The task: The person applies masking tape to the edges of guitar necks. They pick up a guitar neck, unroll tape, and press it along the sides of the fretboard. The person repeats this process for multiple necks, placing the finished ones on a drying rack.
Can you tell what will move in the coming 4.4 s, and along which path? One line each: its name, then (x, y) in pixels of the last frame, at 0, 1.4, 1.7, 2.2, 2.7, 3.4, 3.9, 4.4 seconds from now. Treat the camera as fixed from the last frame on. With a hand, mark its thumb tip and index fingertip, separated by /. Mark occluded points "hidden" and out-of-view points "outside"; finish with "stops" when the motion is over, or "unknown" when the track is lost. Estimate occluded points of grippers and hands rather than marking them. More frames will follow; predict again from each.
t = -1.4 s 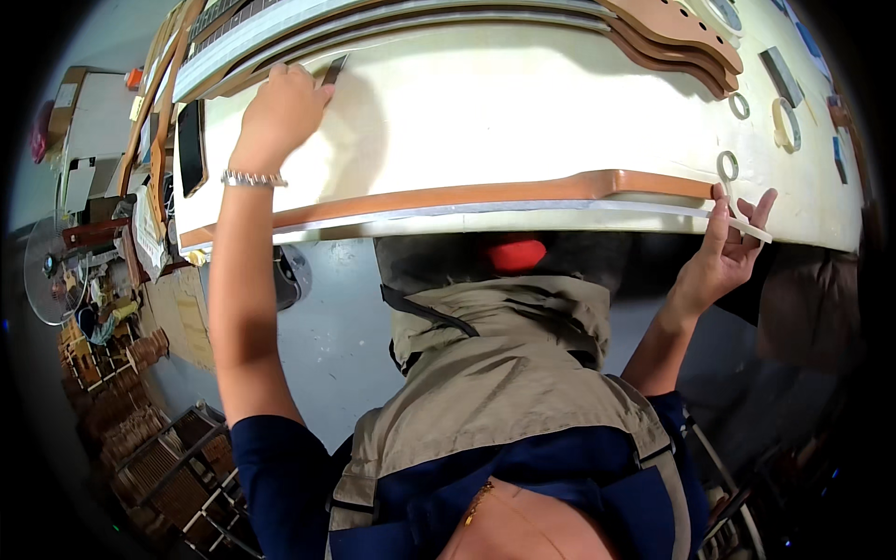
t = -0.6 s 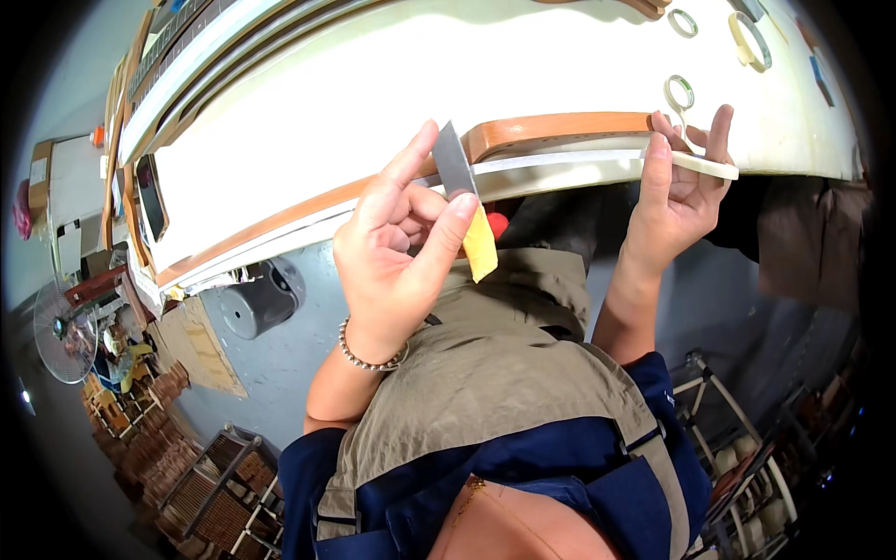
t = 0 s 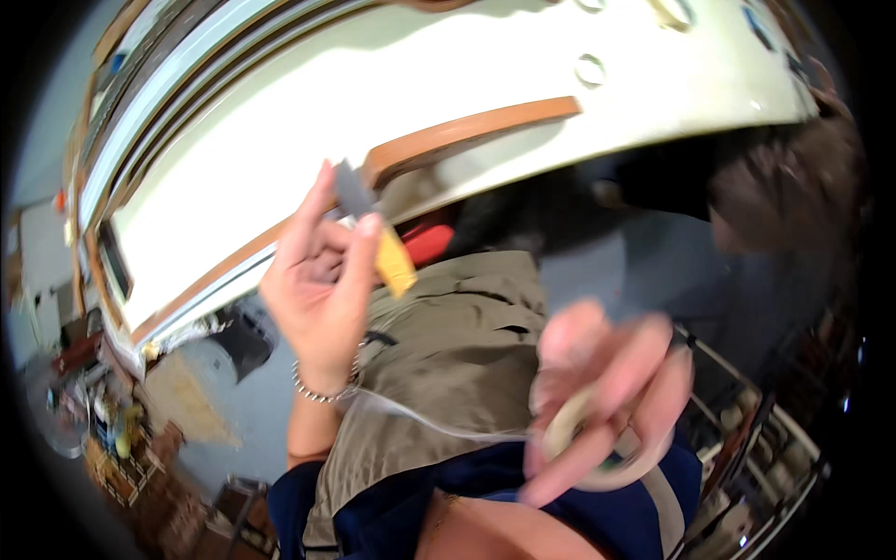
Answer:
wooden guitar neck with taped fretboard: (361, 189) (330, 169) (288, 187) (284, 202) (273, 210) (234, 19) (161, 69) (161, 69)
wooden guitar neck with dark fretboard: (95, 93) (95, 93) (95, 93) (95, 93) (95, 93) (95, 93) outside (68, 84)
blade with yellow taped handle: (372, 227) (197, 180) stops
narrow cream masking tape roll: (605, 441) (661, 73) stops
left hand: (370, 225)/(325, 167) (355, 203)/(325, 145) (381, 184)/(348, 140) (157, 315)/(135, 285) (197, 287)/(179, 244) (138, 135)/(129, 88) (149, 157)/(106, 115) (181, 218)/(154, 197)
right hand: (522, 449)/(609, 407) (434, 116)/(437, 114) (441, 111)/(443, 104) (458, 102)/(454, 96) (430, 196)/(405, 112) outside outside unknown

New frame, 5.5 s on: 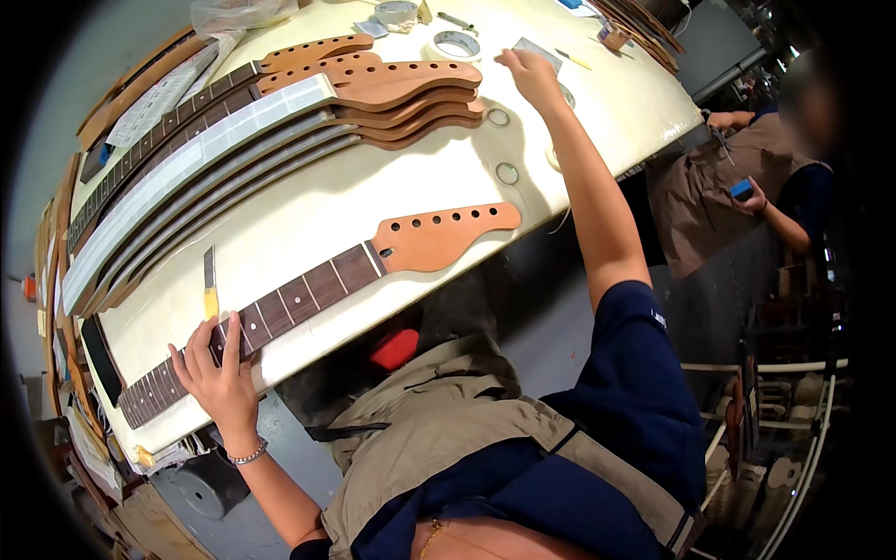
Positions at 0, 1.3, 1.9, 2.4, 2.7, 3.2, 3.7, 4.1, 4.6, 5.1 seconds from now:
wooden guitar neck with dark fretboard: (311, 293) (284, 316) stops
wide masking tape roll: (455, 48) (430, 266) (501, 189) (513, 180) (501, 187) (469, 200) (457, 203) (456, 204) (465, 214) (472, 225)
left hand: (235, 359)/(233, 316) (318, 366)/(314, 373) (123, 406)/(124, 403) (126, 406)/(111, 402) (121, 411)/(103, 406) (134, 417)/(118, 391) (162, 409)/(140, 376) (334, 329)/(286, 281) (397, 291)/(369, 241) (209, 288)/(196, 292)
right hand: (505, 50)/(498, 62) (483, 288)/(468, 232) (482, 195)/(507, 143) (498, 189)/(516, 142) (483, 192)/(509, 140) (445, 213)/(487, 147) (433, 213)/(472, 145) (433, 215)/(464, 145) (401, 235)/(426, 191) (413, 240)/(424, 186)

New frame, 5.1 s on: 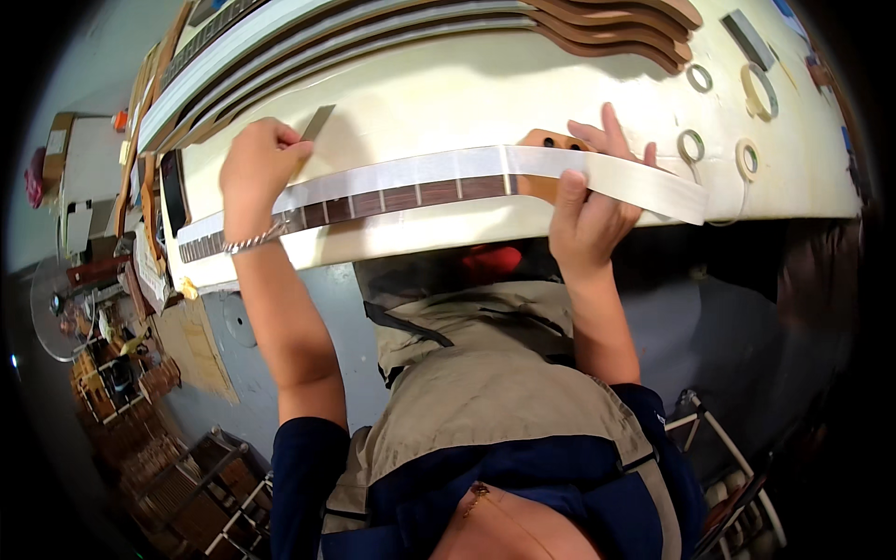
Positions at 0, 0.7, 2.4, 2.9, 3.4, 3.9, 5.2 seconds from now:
blade with yellow taped handle: (308, 137) (495, 198) (342, 98) (342, 98) (342, 98) (342, 98) (345, 88)
wide masking tape roll: (645, 189) (643, 191) (699, 161) (696, 163) (662, 174) (646, 173) (637, 164)
left hand: (305, 139)/(290, 140) (500, 197)/(481, 143) (188, 244)/(191, 248) (192, 246)/(177, 242) (202, 272)/(173, 244) (236, 267)/(203, 227) (327, 101)/(326, 94)
right hand: (566, 169)/(600, 110) (559, 169)/(581, 113) (649, 150)/(705, 110) (649, 154)/(710, 111) (601, 153)/(702, 109) (581, 157)/(654, 98) (557, 173)/(588, 134)

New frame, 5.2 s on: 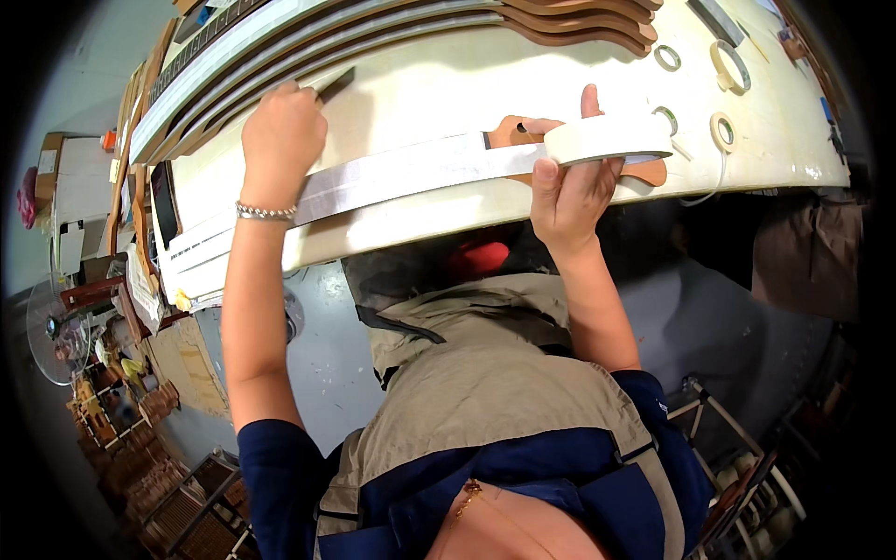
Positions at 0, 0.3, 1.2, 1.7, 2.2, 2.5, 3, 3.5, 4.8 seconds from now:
blade with yellow taped handle: (326, 94) (330, 77) (475, 195) (474, 193) (467, 185) (316, 98) stops
wide masking tape roll: (609, 140) (609, 142) (609, 144) (609, 143) (605, 267) (576, 175) (652, 160) (515, 130) (448, 138)
left hand: (310, 105)/(308, 100) (330, 92)/(320, 87) (480, 192)/(459, 142) (481, 191)/(465, 142) (461, 171)/(439, 132) (398, 145)/(372, 112) (203, 261)/(203, 262) (179, 256)/(169, 244) (366, 243)/(338, 178)
right hand: (532, 155)/(559, 116) (527, 156)/(557, 113) (523, 159)/(547, 119) (523, 156)/(545, 126) (493, 277)/(498, 270) (510, 183)/(552, 136) (609, 130)/(624, 88) (499, 132)/(494, 99) (448, 143)/(424, 71)

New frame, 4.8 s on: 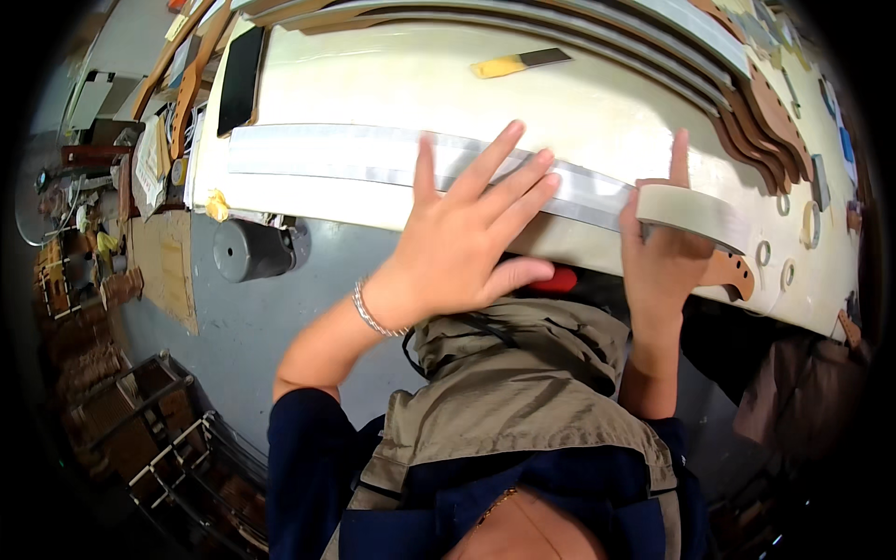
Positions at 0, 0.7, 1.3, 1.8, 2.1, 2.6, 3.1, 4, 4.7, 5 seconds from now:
wooden guitar neck with dark fretboard: (525, 179) (525, 179) (525, 179) (525, 179) (525, 179) (533, 174) (495, 250) (380, 149) (425, 101) (428, 132)
blade with yellow taped handle: (521, 62) (464, 89) (481, 202) (366, 60) (357, 75) stops
wide masking tape roll: (693, 218) (687, 206) (597, 396) (821, 166) (795, 124) (801, 132) stops
left hand: (541, 251)/(532, 165) (480, 112)/(463, 92) (491, 207)/(484, 156) (397, 75)/(366, 26) (582, 184)/(553, 91) (294, 128)/(277, 95) (291, 201)/(336, 174) unknown
right hand: (644, 195)/(680, 134) (636, 188)/(659, 140) (530, 343)/(511, 326) (811, 169)/(819, 155) (795, 139)/(798, 123) (662, 249)/(703, 199) (658, 356)/(710, 341) (575, 339)/(575, 305) (597, 312)/(585, 310) (603, 321)/(600, 322)

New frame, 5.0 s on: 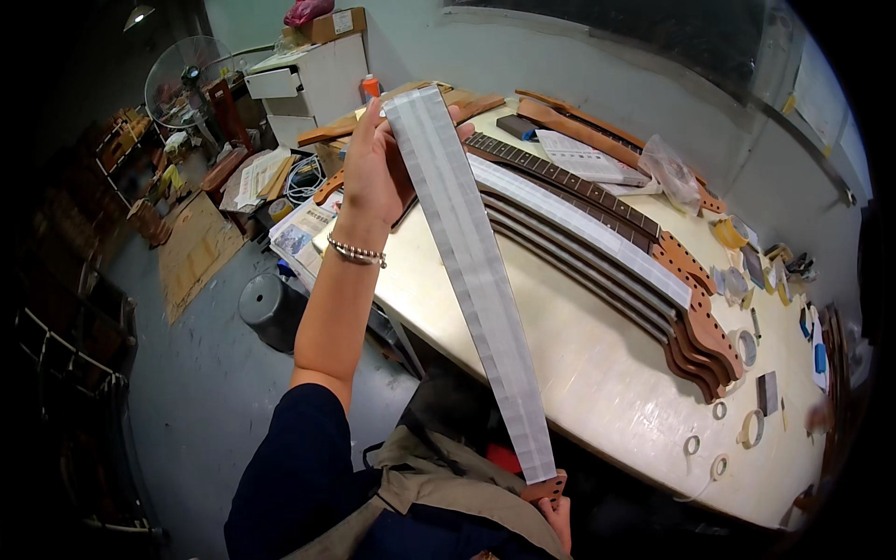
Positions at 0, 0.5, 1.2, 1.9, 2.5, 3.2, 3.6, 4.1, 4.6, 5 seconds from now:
wooden guitar neck with dark fretboard: (490, 301) (497, 294) (358, 341) (532, 401) (572, 387) (586, 376) stops
thin tape roll with green-labelled core: (692, 445) (692, 445) (692, 445) (692, 445) (692, 445) (663, 419) (631, 401) (657, 394) (651, 375) (651, 374)
left hand: (379, 102)/(438, 98) (442, 194)/(494, 195) (400, 408)/(410, 400) (583, 386)/(595, 351) (590, 337)/(598, 338) (567, 368)/(554, 314) (583, 412)/(578, 395) (575, 369)/(564, 353) (577, 357)/(587, 312) (576, 351)/(588, 313)
right hand: (540, 496)/(537, 500) (519, 485)/(525, 481) (508, 473)/(538, 455) (502, 432)/(519, 413) (563, 462)/(566, 459) (689, 432)/(675, 417) (649, 412)/(626, 397) (607, 386)/(681, 355) (607, 358)/(664, 332) (607, 357)/(661, 329)

